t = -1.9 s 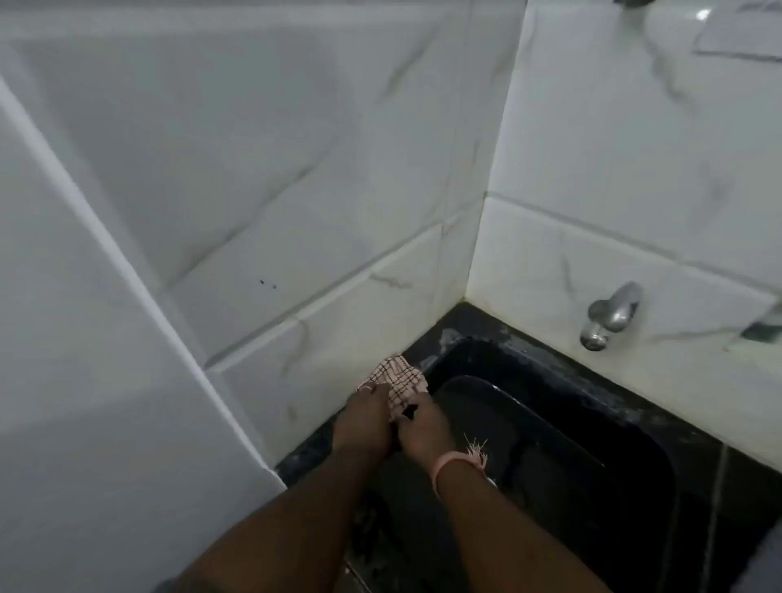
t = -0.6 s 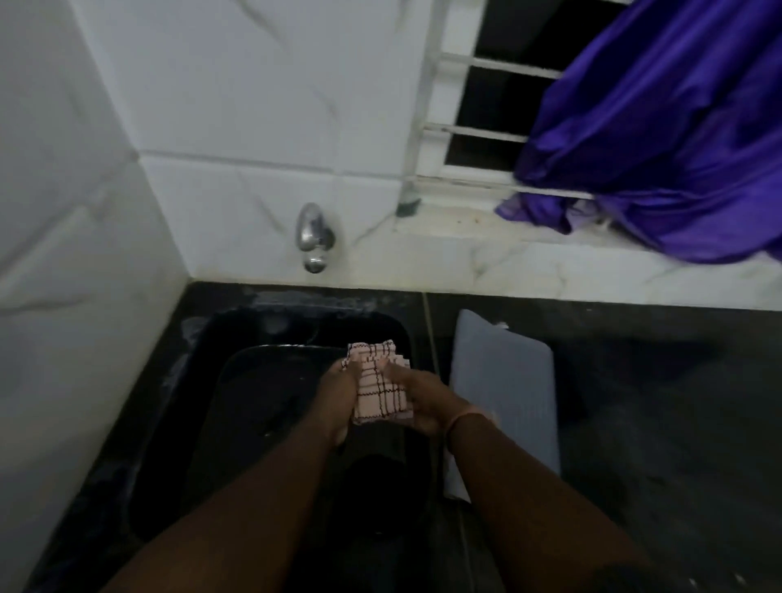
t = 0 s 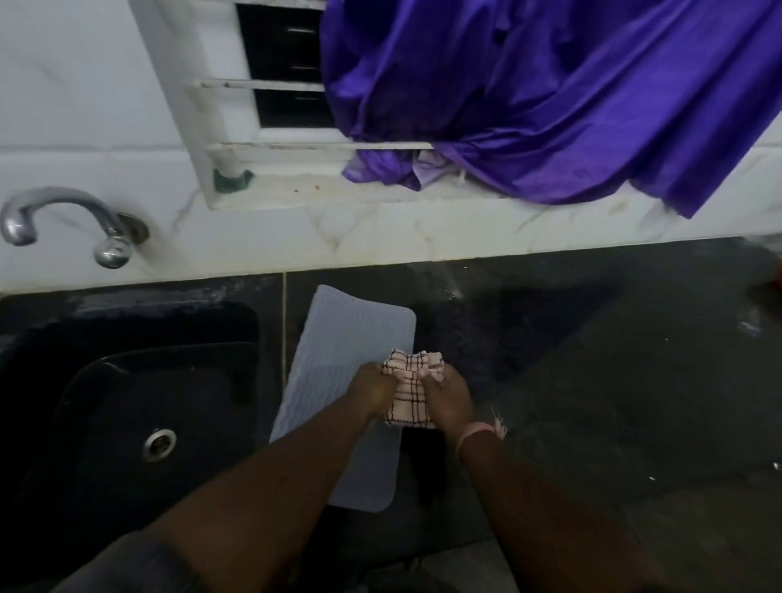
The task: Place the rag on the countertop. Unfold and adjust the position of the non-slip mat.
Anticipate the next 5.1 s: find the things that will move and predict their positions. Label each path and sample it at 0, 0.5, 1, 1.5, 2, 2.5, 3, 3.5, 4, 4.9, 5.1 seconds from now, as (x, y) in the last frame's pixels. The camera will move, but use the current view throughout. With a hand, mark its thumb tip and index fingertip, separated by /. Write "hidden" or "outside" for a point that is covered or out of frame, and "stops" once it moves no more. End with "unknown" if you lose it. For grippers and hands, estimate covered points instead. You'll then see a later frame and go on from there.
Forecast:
pink checkered rag: (413, 389) (517, 383) (523, 390) (523, 390) (523, 390) (523, 390) (523, 390) (523, 390) (523, 390) (531, 384) (532, 383)
grey ribbed non-slip mat: (346, 394) (344, 395) (355, 396) (365, 390) (348, 399) (325, 392) (300, 337) (300, 318) (343, 334) (363, 397) (365, 397)
left hand: (396, 377)/(398, 381) (399, 371)/(401, 372) (290, 390)/(291, 390) (357, 387)/(331, 396) (271, 392)/(267, 394) (252, 413)/(254, 418) (259, 415)/(267, 415) (259, 388)/(286, 390) (269, 393)/(269, 407) (285, 446)/(282, 446) (291, 458)/(286, 448)
right hand: (425, 374)/(424, 370) (528, 378)/(553, 364) (391, 380)/(403, 379) (393, 365)/(397, 366) (400, 353)/(398, 348) (365, 320)/(361, 314) (256, 227)/(250, 219) (238, 224)/(235, 219) (340, 245)/(340, 238) (473, 391)/(506, 374) (496, 385)/(510, 373)

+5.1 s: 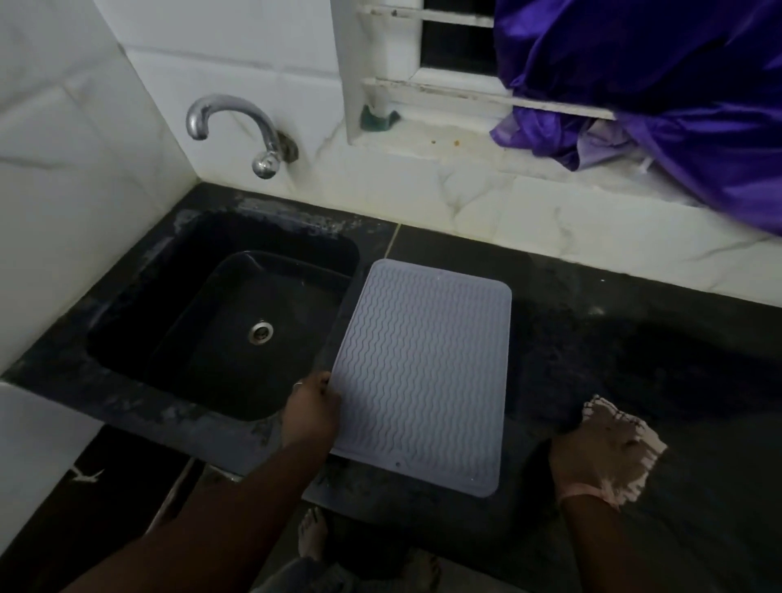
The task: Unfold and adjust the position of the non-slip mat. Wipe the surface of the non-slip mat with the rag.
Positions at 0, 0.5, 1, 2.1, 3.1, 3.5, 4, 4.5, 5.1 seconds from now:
pink checkered rag: (624, 447) (431, 388) (375, 427) (328, 424) (361, 337) (336, 398) (340, 388) (365, 313) (358, 337)
left hand: (334, 392)/(335, 381) (392, 374)/(410, 390) (366, 394)/(406, 411) (312, 440)/(315, 438) (312, 432)/(320, 433) (325, 424)/(330, 424) (341, 398)/(343, 395) (335, 402)/(335, 400) (348, 372)/(340, 352)
right hand: (573, 427)/(599, 423) (462, 381)/(449, 358) (356, 437)/(387, 392) (344, 427)/(317, 408) (369, 342)/(353, 321) (348, 400)/(324, 383) (348, 395)/(329, 380) (372, 316)/(358, 301) (362, 344)/(346, 326)

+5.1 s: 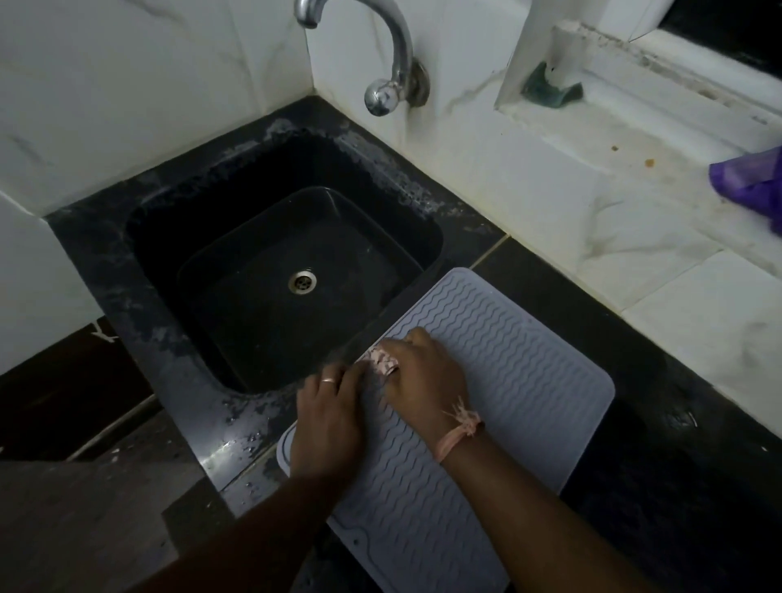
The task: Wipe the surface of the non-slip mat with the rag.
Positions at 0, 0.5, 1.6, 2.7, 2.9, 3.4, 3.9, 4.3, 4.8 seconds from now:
pink checkered rag: (385, 362) (422, 316) (422, 320) (453, 277) (443, 290) (433, 296) (454, 292) (420, 322) (457, 281)
left hand: (356, 392)/(360, 362) (376, 376)/(372, 352) (402, 360)/(406, 323) (444, 311)/(441, 286) (448, 311)/(439, 299) (418, 348)/(429, 304) (435, 286)/(461, 265) (428, 280)/(454, 270) (415, 302)/(457, 271)
right hand: (388, 367)/(381, 335) (421, 329)/(422, 300) (422, 334)/(422, 293) (454, 288)/(460, 264) (445, 297)/(438, 288) (437, 304)/(436, 285) (454, 310)/(458, 273) (421, 323)/(422, 319) (458, 295)/(462, 272)

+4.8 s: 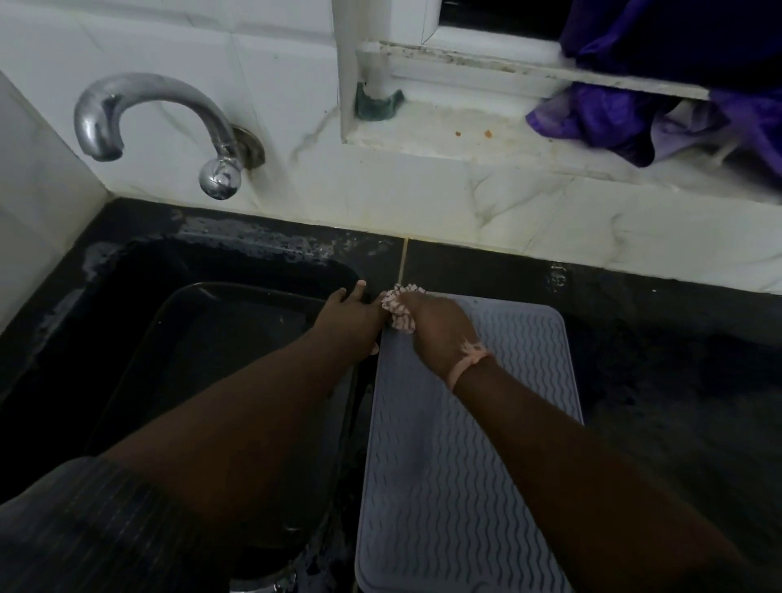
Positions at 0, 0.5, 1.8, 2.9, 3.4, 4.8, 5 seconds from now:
pink checkered rag: (401, 308) (410, 340) (397, 419) (416, 308) (400, 402) (393, 387) (389, 466)
left hand: (375, 348)/(391, 297) (385, 335)/(393, 295) (382, 332)/(394, 295) (381, 336)/(390, 296) (382, 340)/(391, 297) (380, 356)/(389, 320) (379, 361)/(388, 320)
right hand: (411, 320)/(399, 297) (409, 334)/(406, 332) (405, 431)/(400, 420) (415, 311)/(419, 307) (407, 401)/(402, 398) (394, 378)/(393, 373) (392, 468)/(393, 485)

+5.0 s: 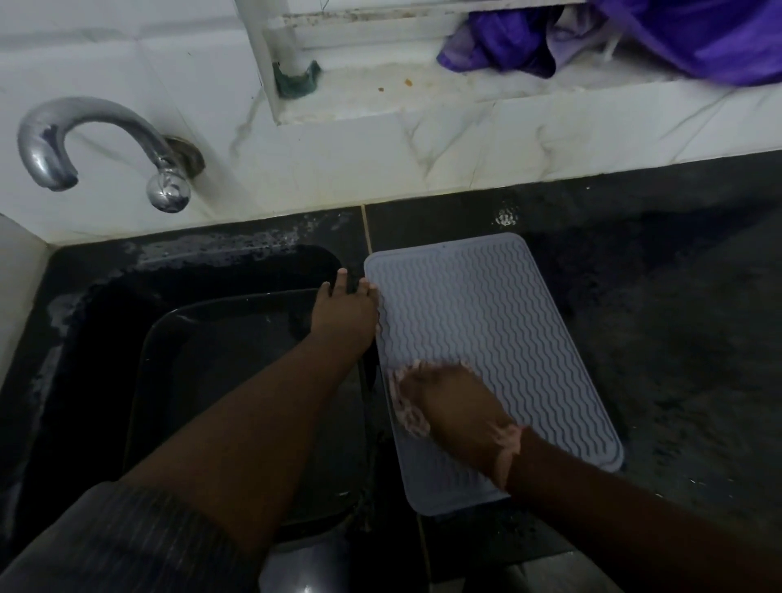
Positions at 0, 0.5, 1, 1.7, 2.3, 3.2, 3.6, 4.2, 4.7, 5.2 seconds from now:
pink checkered rag: (413, 399) (391, 354) (415, 442) (413, 441) (401, 351) (414, 402) (448, 510) (430, 497) (432, 426) (458, 501)
left hand: (374, 319)/(370, 281) (363, 332)/(378, 306) (368, 341)/(378, 303) (362, 363)/(375, 318) (384, 389)/(382, 343) (396, 421)/(392, 378) (398, 424)/(390, 380) (392, 439)/(389, 396) (403, 454)/(397, 404) (406, 462)/(397, 405)
right hand: (416, 398)/(421, 414) (404, 380)/(401, 367) (417, 433)/(421, 433) (410, 437)/(416, 440) (397, 355)/(401, 344) (415, 407)/(415, 397) (458, 514)/(454, 507) (440, 498)/(430, 474) (433, 429)/(437, 420) (456, 510)/(456, 501)

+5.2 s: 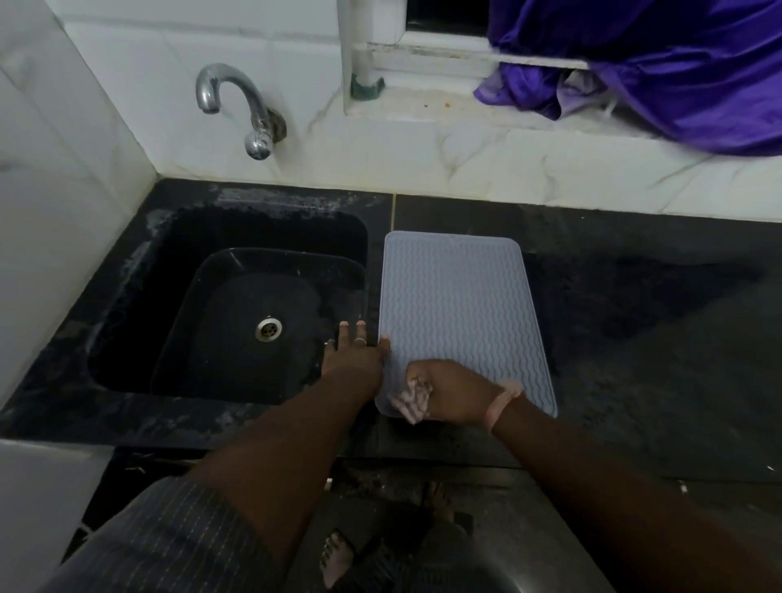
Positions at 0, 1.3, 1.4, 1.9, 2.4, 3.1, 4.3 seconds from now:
pink checkered rag: (413, 399) (409, 291) (410, 306) (411, 303) (411, 313) (409, 274) (417, 279)
left hand: (381, 373)/(384, 334) (394, 389)/(388, 327) (405, 379)/(388, 323) (407, 384)/(385, 329) (422, 341)/(387, 303) (421, 316)/(387, 283) (425, 328)/(386, 282)
right hand: (410, 404)/(412, 399) (415, 293)/(401, 282) (417, 313)/(401, 297) (418, 301)/(401, 293) (414, 322)/(405, 311) (413, 281)/(403, 265) (420, 284)/(410, 273)

